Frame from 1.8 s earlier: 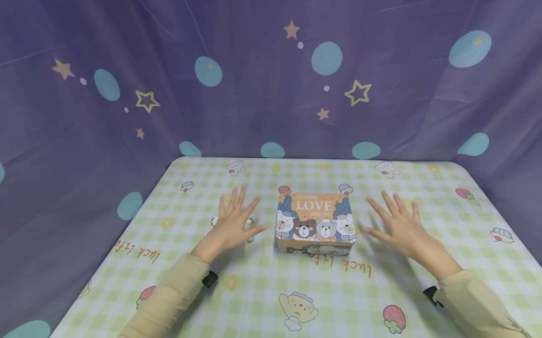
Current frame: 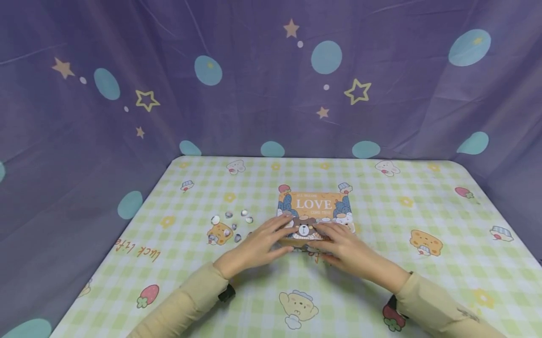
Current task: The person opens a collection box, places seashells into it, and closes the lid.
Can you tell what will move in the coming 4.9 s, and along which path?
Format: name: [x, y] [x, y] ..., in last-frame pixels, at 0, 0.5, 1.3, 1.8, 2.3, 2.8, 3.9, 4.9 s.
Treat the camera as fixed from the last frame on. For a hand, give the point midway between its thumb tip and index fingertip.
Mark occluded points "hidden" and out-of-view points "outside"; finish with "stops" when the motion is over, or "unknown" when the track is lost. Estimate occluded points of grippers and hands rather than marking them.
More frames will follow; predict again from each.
bear-print tin box with hinged lid: [316, 220] [316, 220] [316, 220] [316, 220] [315, 220] [315, 219] [315, 218] [315, 206]
left hand: [289, 239] [289, 237] [288, 236] [288, 235] [288, 236] [285, 230] [279, 190] [272, 161]
right hand: [308, 251] [306, 251] [306, 245] [309, 251] [311, 243] [311, 234] [330, 191] [344, 161]

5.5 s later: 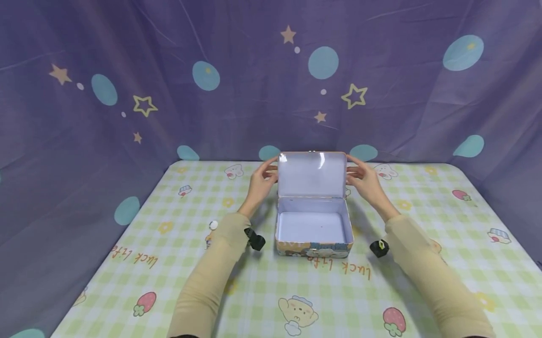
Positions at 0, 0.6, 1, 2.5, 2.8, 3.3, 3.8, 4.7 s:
right hand: [341, 165] [338, 174] [337, 181] [343, 201] [342, 208] [340, 214] stops

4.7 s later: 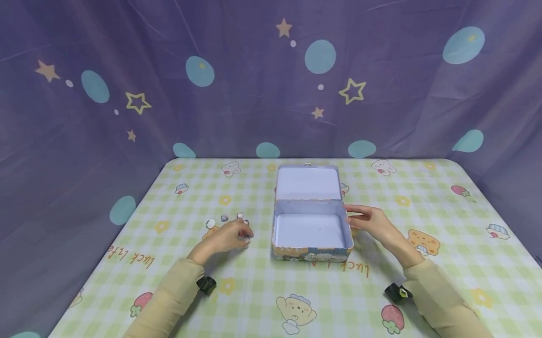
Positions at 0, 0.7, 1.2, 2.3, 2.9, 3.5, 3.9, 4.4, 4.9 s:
gray-brown seashell: [246, 238] [249, 239] [253, 225] [279, 203] [298, 197] [316, 196] [323, 199] [324, 201] [328, 222]
left hand: [244, 241] [245, 241] [250, 225] [277, 205] [298, 199] [314, 198] [321, 201] [322, 203] [316, 199]

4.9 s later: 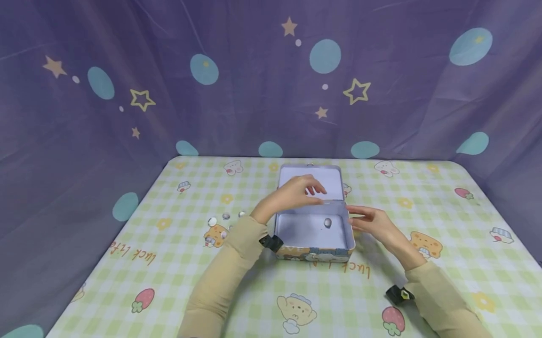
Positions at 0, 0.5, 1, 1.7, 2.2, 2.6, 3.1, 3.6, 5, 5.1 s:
small white seashell: hidden hidden hidden hidden [248, 219] [249, 219] [248, 221] [248, 222] [258, 218] [260, 216]
left hand: [318, 199] [291, 203] [270, 207] [252, 215] [245, 219] [245, 220] [245, 222] [244, 223] [254, 215] [255, 213]

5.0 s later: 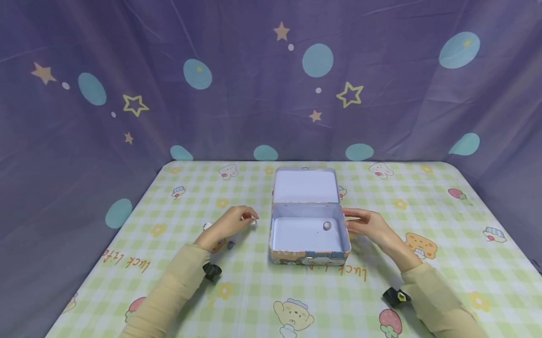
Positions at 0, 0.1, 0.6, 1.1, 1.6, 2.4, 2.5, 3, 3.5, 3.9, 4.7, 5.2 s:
small white seashell: [253, 222] [255, 220] [260, 213] [265, 206] [279, 199] [302, 211] [303, 212] [307, 215] [309, 225] [310, 235] stops
left hand: [250, 219] [251, 217] [255, 211] [261, 203] [275, 197] [299, 209] [301, 210] [305, 214] [305, 214] [297, 211] [264, 204] [245, 203]

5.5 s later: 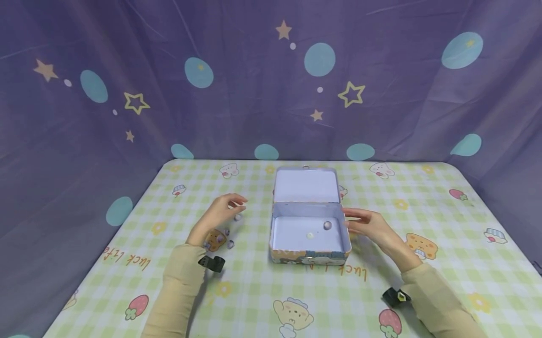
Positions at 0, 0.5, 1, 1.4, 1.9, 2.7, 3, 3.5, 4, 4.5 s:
tiny white seashell: [238, 217] [238, 217] [238, 217] [237, 217] [238, 217] [238, 217] [238, 218] [242, 214] [252, 206] [264, 206]
left hand: [240, 204] [235, 210] [234, 214] [234, 216] [234, 216] [233, 217] [233, 217] [236, 211] [248, 205] [259, 204]

